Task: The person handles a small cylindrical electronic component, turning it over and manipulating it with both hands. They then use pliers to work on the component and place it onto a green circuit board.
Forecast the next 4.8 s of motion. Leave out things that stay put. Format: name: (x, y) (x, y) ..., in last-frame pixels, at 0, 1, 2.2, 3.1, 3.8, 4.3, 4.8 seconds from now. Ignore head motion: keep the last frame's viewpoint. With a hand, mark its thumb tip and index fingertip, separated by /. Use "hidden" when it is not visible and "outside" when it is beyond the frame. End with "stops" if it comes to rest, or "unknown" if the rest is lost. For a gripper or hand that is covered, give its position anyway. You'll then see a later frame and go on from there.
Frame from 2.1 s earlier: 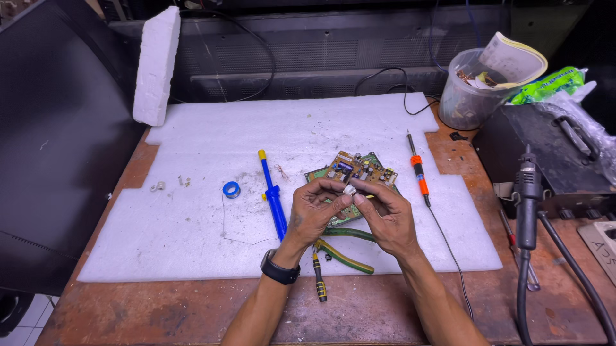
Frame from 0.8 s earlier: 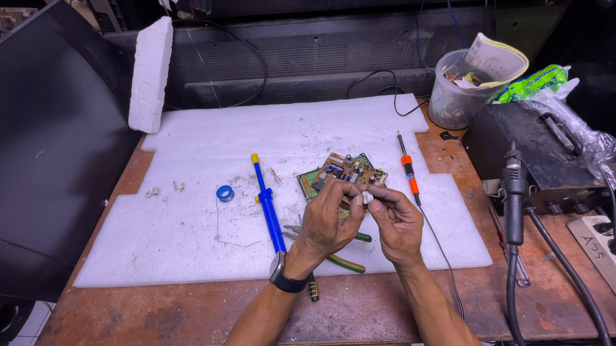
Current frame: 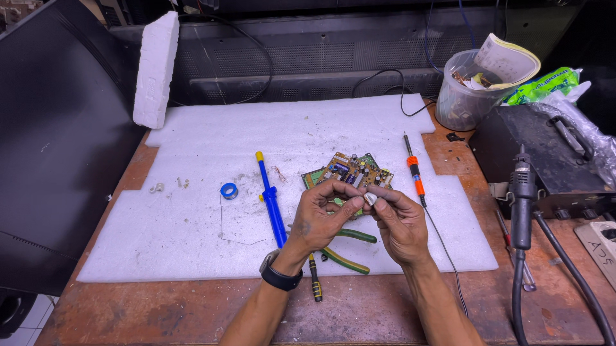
small white component with copper coil: (371, 198) (390, 213) (518, 287) (427, 250) (393, 205) (372, 163) (347, 153)
left hand: (366, 200)/(361, 195) (385, 208)/(384, 199) (505, 284)/(511, 271) (420, 248)/(421, 240) (388, 205)/(386, 203) (363, 165)/(362, 163) (340, 153)/(341, 149)
right hand: (377, 201)/(371, 186) (392, 220)/(399, 203) (527, 297)/(530, 289) (443, 256)/(432, 248) (401, 211)/(399, 198) (372, 168)/(374, 152) (350, 156)/(349, 143)

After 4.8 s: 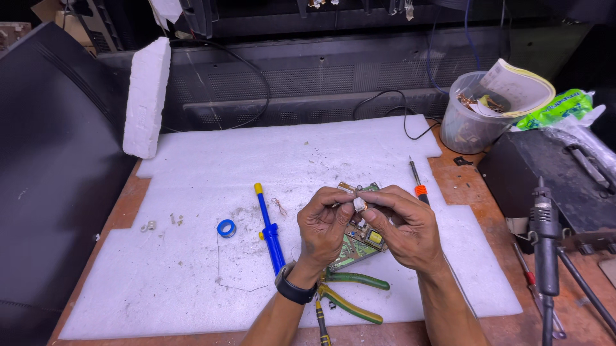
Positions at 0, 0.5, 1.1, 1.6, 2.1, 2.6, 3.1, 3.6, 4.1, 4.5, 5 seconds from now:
small white component with copper coil: (359, 204) (361, 202) (360, 200) (358, 189) (356, 195) (355, 198) (356, 198) (353, 203) (351, 200) (351, 196) (349, 202)
left hand: (351, 203)/(351, 196) (354, 204)/(354, 192) (349, 200)/(354, 188) (348, 196)/(351, 177) (354, 203)/(351, 184) (349, 201)/(349, 187) (346, 201)/(348, 187) (346, 204)/(345, 192) (342, 199)/(346, 190) (346, 203)/(344, 186) (352, 209)/(348, 190)
right hand: (363, 209)/(361, 194) (365, 207)/(363, 193) (366, 202)/(361, 191) (370, 190)/(355, 190) (367, 192)/(352, 195) (363, 200)/(354, 191) (364, 201)/(357, 191) (357, 207)/(354, 194) (352, 209)/(359, 191) (353, 207)/(362, 196) (356, 206)/(356, 205)

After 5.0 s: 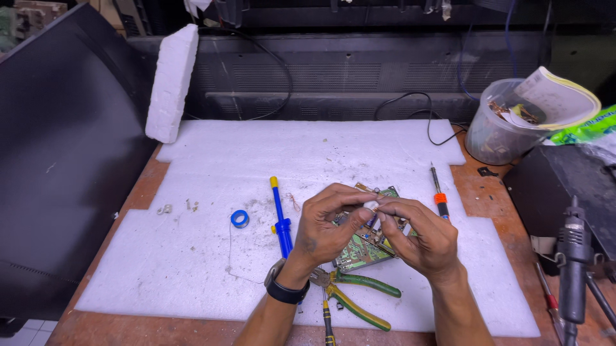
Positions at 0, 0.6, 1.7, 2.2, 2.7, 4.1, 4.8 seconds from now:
small white component with copper coil: (372, 205) (373, 205) (381, 202) (377, 203) (371, 197) (366, 193) (373, 198)
left hand: (375, 212)/(372, 193) (378, 211)/(375, 192) (373, 199)/(383, 193) (373, 205)/(377, 192) (362, 195)/(374, 183) (360, 194)/(369, 179) (375, 206)/(374, 187)
right hand: (378, 210)/(379, 209) (380, 211)/(380, 209) (398, 207)/(397, 211) (384, 207)/(391, 209) (397, 201)/(396, 204) (385, 206)/(384, 199) (400, 205)/(398, 206)

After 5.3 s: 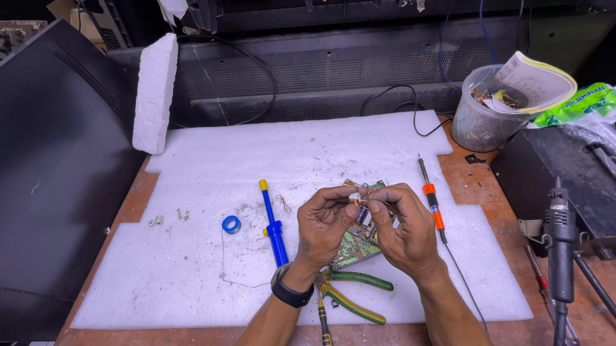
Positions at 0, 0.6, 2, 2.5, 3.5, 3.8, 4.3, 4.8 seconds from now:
small white component with copper coil: (355, 199) (349, 199) (431, 265) (444, 284) (471, 295) (449, 281) (422, 260) (391, 236)
left hand: (360, 207)/(354, 190) (356, 207)/(351, 188) (433, 275)/(429, 259) (444, 290)/(440, 275) (476, 310)/(465, 284) (458, 299)/(447, 272) (431, 274)/(418, 253) (393, 243)/(385, 225)
right hand: (373, 200)/(371, 197) (372, 202)/(373, 195) (439, 266)/(439, 266) outside (492, 306)/(494, 295) (460, 289)/(460, 279) (437, 268)/(435, 258) (404, 253)/(402, 251)

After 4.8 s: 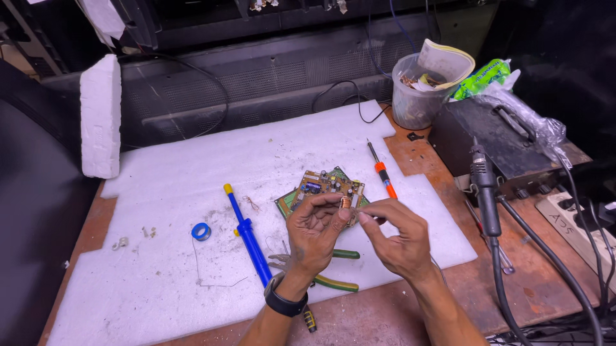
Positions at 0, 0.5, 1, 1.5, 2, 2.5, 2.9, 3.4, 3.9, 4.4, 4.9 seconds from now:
small white component with copper coil: (346, 203) (309, 192) (306, 190) (298, 188) (311, 201) (295, 193) (288, 191) (291, 188) (291, 188) (295, 190) (306, 201)
left hand: (348, 208)/(340, 195) (310, 200)/(303, 186) (307, 199)/(299, 184) (305, 194)/(293, 181) (314, 208)/(311, 194) (300, 201)/(292, 186) (295, 198)/(284, 183) (298, 195)/(286, 182) (298, 193)/(286, 180) (301, 198)/(287, 184) (313, 207)/(303, 194)
right hand: (357, 214)/(355, 212) (327, 198)/(324, 201) (324, 186)/(321, 186) (311, 190)/(305, 170) (341, 201)/(339, 211) (344, 203)/(348, 175) (311, 196)/(310, 191) (301, 191)/(302, 188) (313, 192)/(321, 186) (307, 195)/(307, 162) (348, 204)/(343, 210)

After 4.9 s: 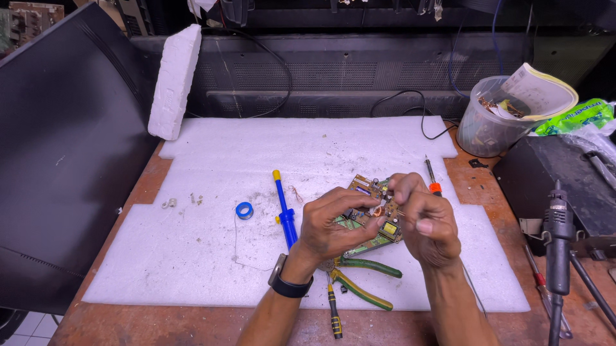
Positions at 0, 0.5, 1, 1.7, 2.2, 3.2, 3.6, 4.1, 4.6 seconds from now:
small white component with copper coil: (377, 210) (363, 197) (369, 201) (358, 198) (349, 192) (345, 189) (354, 196) (361, 197) (361, 201)
left hand: (383, 218)/(377, 203) (369, 204)/(363, 188) (373, 209)/(365, 191) (366, 209)/(359, 192) (354, 201)/(346, 184) (352, 194)/(344, 181) (361, 202)/(354, 186) (367, 206)/(362, 187) (364, 210)/(363, 195)
right hand: (423, 223)/(413, 228) (371, 210)/(372, 190) (382, 200)/(378, 197) (390, 202)/(392, 197) (381, 204)/(382, 197) (492, 223)/(475, 230) (373, 203)/(369, 196) (375, 206)/(370, 189) (367, 212)/(370, 210)

